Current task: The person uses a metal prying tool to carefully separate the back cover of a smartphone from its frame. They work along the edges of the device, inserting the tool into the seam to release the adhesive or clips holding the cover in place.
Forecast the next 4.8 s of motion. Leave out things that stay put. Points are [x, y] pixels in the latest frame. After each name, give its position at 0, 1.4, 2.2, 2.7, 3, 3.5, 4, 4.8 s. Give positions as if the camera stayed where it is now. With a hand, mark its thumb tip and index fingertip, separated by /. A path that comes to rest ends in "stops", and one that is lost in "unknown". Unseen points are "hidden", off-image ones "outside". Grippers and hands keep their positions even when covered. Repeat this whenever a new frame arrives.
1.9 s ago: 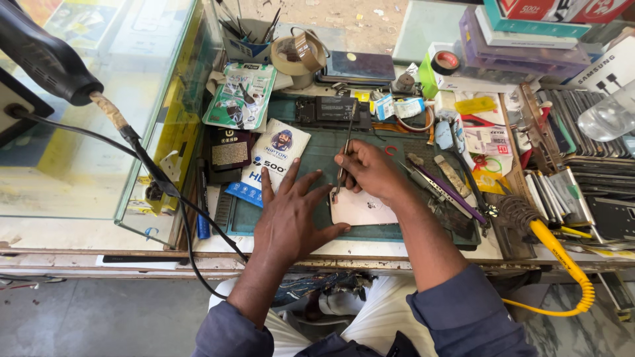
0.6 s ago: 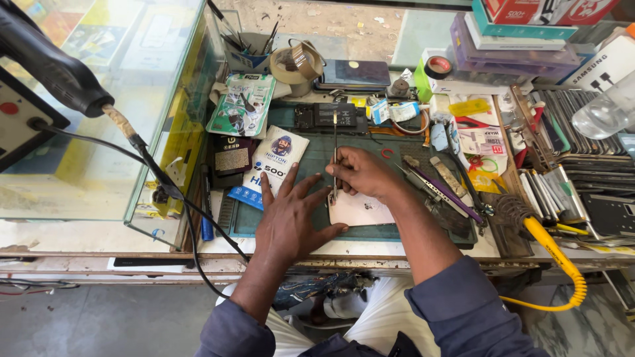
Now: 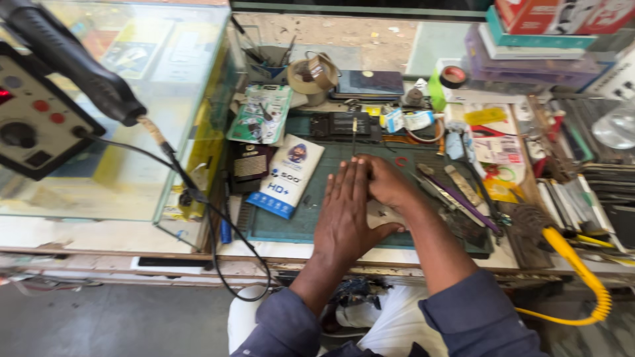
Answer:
thin metal prying tool: [354, 159] [358, 162] [361, 158] [359, 159] [360, 157] [355, 160] [356, 159] [369, 151]
left hand: [402, 230]/[359, 159] [382, 238]/[337, 175] [343, 204]/[337, 202] [318, 211]/[313, 208] [316, 205]/[309, 196] [365, 230]/[343, 198] [366, 231]/[343, 200] [356, 240]/[349, 226]
right hand: [352, 179]/[349, 169] [347, 173]/[352, 178] [350, 171]/[353, 174] [350, 169]/[353, 173] [351, 169]/[353, 173] [347, 176]/[350, 180] [348, 177]/[351, 181] [358, 163]/[359, 167]

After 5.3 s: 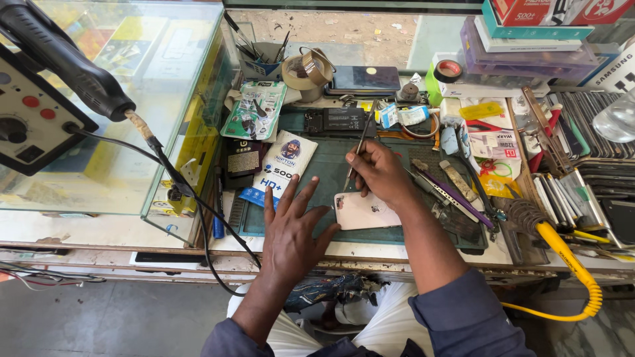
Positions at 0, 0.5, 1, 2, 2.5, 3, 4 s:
thin metal prying tool: [359, 148] [365, 149] [351, 156] [358, 152] [354, 159] [350, 160] [350, 162]
left hand: [336, 227]/[327, 210] [344, 231]/[336, 214] [334, 224]/[329, 210] [319, 224]/[323, 210] [314, 219]/[315, 198] [309, 219]/[313, 194] [308, 220]/[313, 193]
right hand: [348, 158]/[350, 161] [353, 160]/[356, 165] [341, 165]/[355, 167] [340, 166]/[349, 167] [335, 172]/[346, 173] stops

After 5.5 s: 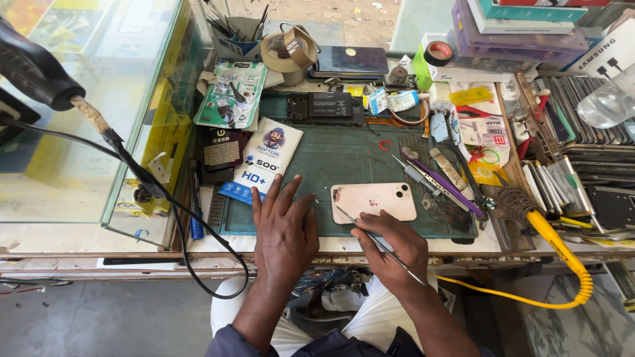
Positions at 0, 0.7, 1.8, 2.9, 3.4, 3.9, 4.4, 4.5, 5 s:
thin metal prying tool: [380, 245] [404, 237] [398, 219] [372, 171] [355, 155] [377, 171] [457, 201] [454, 206] [416, 234]
left hand: [307, 213]/[311, 198] [306, 206]/[303, 183] [346, 223]/[319, 185] [353, 226]/[325, 176] [354, 225]/[328, 183] [357, 227]/[330, 180] [357, 231]/[358, 178] [358, 232]/[357, 177] [369, 223]/[346, 191]
right hand: [355, 232]/[362, 221] [379, 223]/[382, 215] [376, 212]/[374, 205] [372, 167]/[366, 169] [343, 168]/[344, 170] [377, 166]/[378, 165] [431, 189]/[428, 186] [432, 193]/[424, 187] [400, 208]/[398, 210]

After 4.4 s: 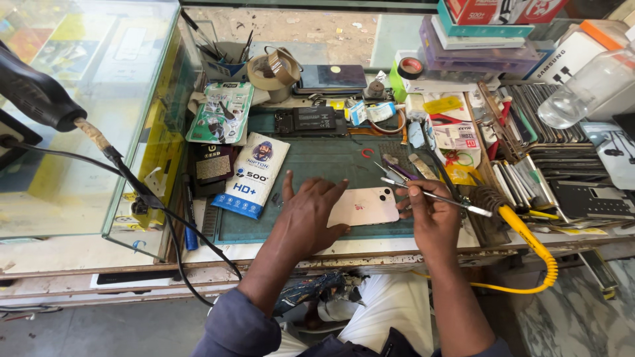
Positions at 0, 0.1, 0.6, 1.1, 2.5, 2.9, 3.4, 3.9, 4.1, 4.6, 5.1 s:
pale pink smartphone: [358, 207] [358, 207] [353, 195] [344, 171] [357, 215] [359, 216] [372, 215] stops
thin metal prying tool: [437, 197] [434, 202] [401, 230] [386, 197] [380, 206] [376, 208] [460, 247] [453, 267] [453, 267] [449, 265] [441, 267]
left hand: [346, 231]/[344, 181] [347, 232]/[343, 181] [357, 223]/[334, 194] [356, 197]/[322, 169] [295, 209]/[301, 198] [327, 209]/[330, 198] [408, 240]/[398, 190] [419, 241]/[394, 183] [417, 236]/[394, 183] [420, 236]/[395, 183] [416, 236]/[396, 189]
right hand: [412, 187]/[409, 185] [412, 191]/[405, 187] [384, 206]/[383, 209] [356, 174]/[382, 187] [356, 196]/[363, 202] [363, 204]/[365, 195] [447, 234]/[440, 223] [434, 256]/[437, 241] [434, 257]/[437, 244] [435, 257]/[438, 244] [428, 258]/[432, 245]

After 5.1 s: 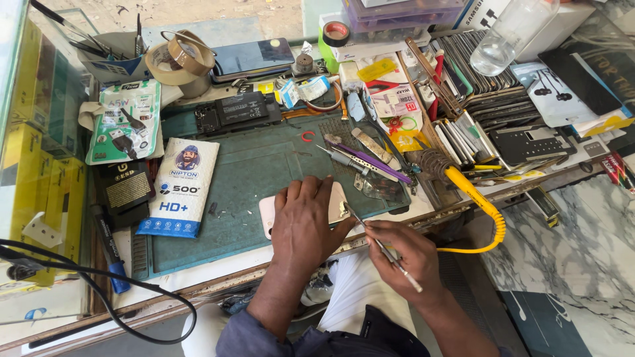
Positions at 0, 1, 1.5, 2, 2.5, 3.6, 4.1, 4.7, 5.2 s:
thin metal prying tool: [383, 249] [367, 262] [365, 260] [373, 257] [378, 251] [380, 254] [378, 266] [388, 258] [429, 238]
left hand: [355, 222]/[326, 177] [348, 223]/[331, 175] [349, 229]/[334, 180] [349, 228]/[331, 179] [350, 223]/[333, 180] [356, 233]/[359, 194] [354, 242]/[363, 210] [359, 235]/[370, 196] [365, 244]/[357, 158]
right hand: [370, 242]/[371, 229] [354, 245]/[358, 235] [354, 248]/[359, 240] [357, 248]/[364, 239] [363, 244]/[369, 234] [362, 242]/[366, 234] [359, 249]/[363, 242] [369, 245]/[373, 236] [407, 233]/[408, 220]

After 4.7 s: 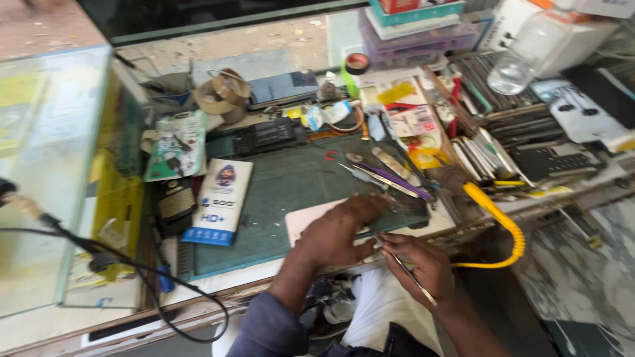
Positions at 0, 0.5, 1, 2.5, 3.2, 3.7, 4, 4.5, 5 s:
thin metal prying tool: [405, 269] [445, 250] [436, 246] [428, 259] [409, 248] [407, 245] [404, 253] [403, 259] [410, 244]
left hand: [376, 246]/[386, 208] [380, 253]/[372, 173] [377, 236]/[347, 176] [352, 230]/[352, 222] [374, 241]/[349, 188] [372, 236]/[354, 193] [371, 235]/[357, 196] [371, 235]/[356, 195] [362, 231]/[354, 200]
right hand: [386, 256]/[389, 247] [423, 245]/[424, 233] [424, 240]/[419, 230] [412, 254]/[406, 241] [390, 246]/[386, 236] [388, 242]/[385, 237] [385, 248]/[383, 241] [384, 249]/[382, 242] [387, 242]/[384, 238]

